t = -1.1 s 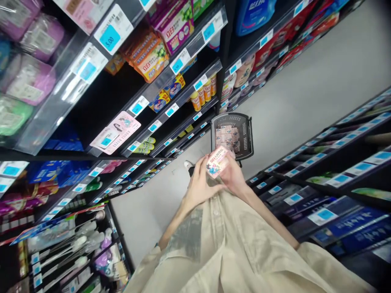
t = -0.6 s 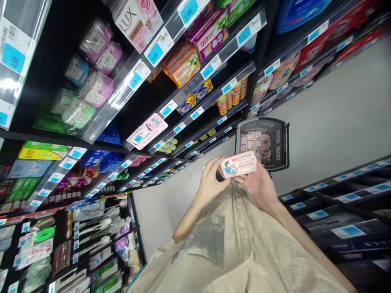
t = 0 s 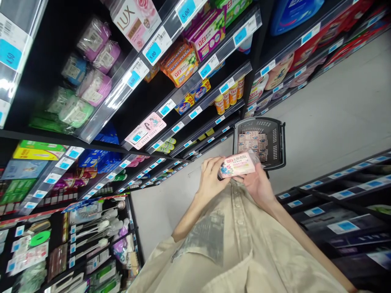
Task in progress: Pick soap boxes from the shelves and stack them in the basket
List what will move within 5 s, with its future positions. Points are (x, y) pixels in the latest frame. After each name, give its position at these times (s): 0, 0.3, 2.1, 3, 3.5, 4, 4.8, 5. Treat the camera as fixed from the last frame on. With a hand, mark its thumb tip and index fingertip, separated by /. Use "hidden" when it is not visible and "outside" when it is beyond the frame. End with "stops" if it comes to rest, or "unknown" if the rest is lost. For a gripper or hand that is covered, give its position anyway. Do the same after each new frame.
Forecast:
pink soap box: (238, 164) (230, 168) (202, 187) (203, 189) (203, 190) (212, 187) (223, 183) (227, 181)
left hand: (229, 174)/(227, 159) (228, 176)/(224, 159) (231, 188)/(216, 167) (219, 209)/(203, 179) (218, 212)/(203, 179) unknown
right hand: (256, 161)/(238, 157) (243, 172)/(233, 164) (237, 187)/(242, 184) (244, 192)/(248, 189) (242, 196)/(247, 193) (240, 196)/(245, 194) (227, 194)/(224, 175) (231, 180)/(228, 175)

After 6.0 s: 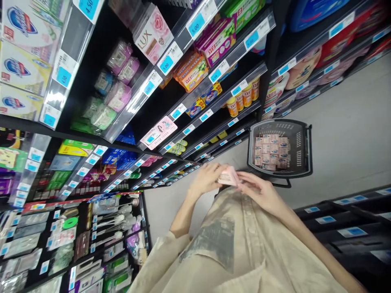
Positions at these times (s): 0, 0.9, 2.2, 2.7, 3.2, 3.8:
pink soap box: (228, 176) (146, 111) hidden hidden hidden hidden
left hand: (221, 182)/(227, 165) (152, 119)/(138, 108) unknown
right hand: (239, 185)/(235, 175) (242, 184)/(237, 181) (225, 158)/(225, 162) (225, 157)/(225, 160) (227, 155)/(228, 157) (231, 157)/(230, 160)

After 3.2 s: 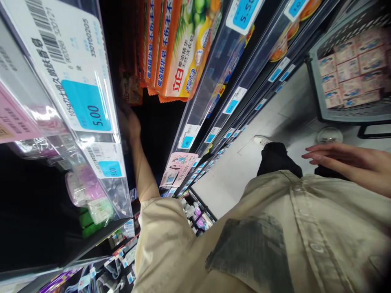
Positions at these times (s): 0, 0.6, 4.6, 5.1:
orange laundry soap packs: (182, 50) (177, 43) (154, 40) (155, 52)
left hand: (119, 94)/(115, 83) (181, 92)/(167, 79) (125, 85)/(136, 63) (278, 190)/(271, 169)
right hand: (312, 159)/(305, 153) (326, 162)/(316, 158) (381, 180)/(352, 169) outside

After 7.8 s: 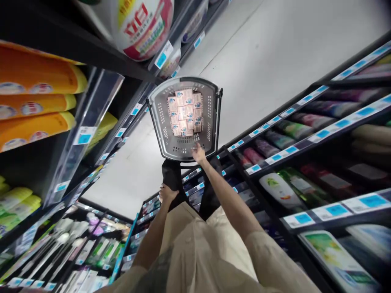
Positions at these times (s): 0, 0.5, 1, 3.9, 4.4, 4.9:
pink soap box: hidden hidden (187, 131) hidden hidden outside
left hand: (178, 191)/(164, 183) (175, 182)/(163, 175) (171, 179)/(161, 173) (158, 235)/(151, 236) unknown

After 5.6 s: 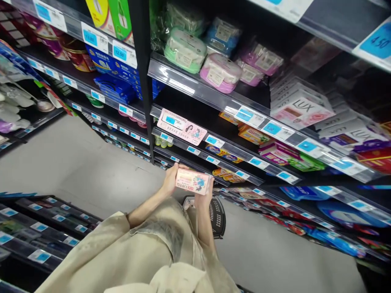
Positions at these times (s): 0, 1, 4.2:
pink soap box: (192, 181) (185, 174) (192, 201)
left hand: (178, 162)/(188, 170) (178, 178)/(182, 162) (198, 205)/(194, 196)
right hand: (212, 178)/(198, 175) (191, 161)/(187, 160) unknown

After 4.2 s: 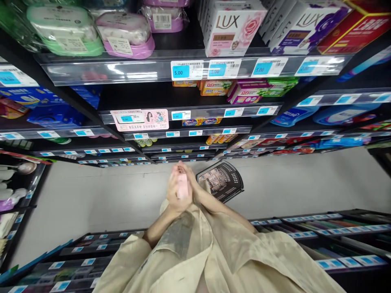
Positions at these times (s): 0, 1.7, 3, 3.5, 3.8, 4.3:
pink soap box: (182, 184) (144, 79) hidden hidden hidden hidden
left hand: (189, 184)/(182, 179) (140, 171)/(150, 167) (146, 156)/(157, 154) (139, 168)/(149, 167) (145, 175)/(153, 175) (166, 172)/(167, 177)

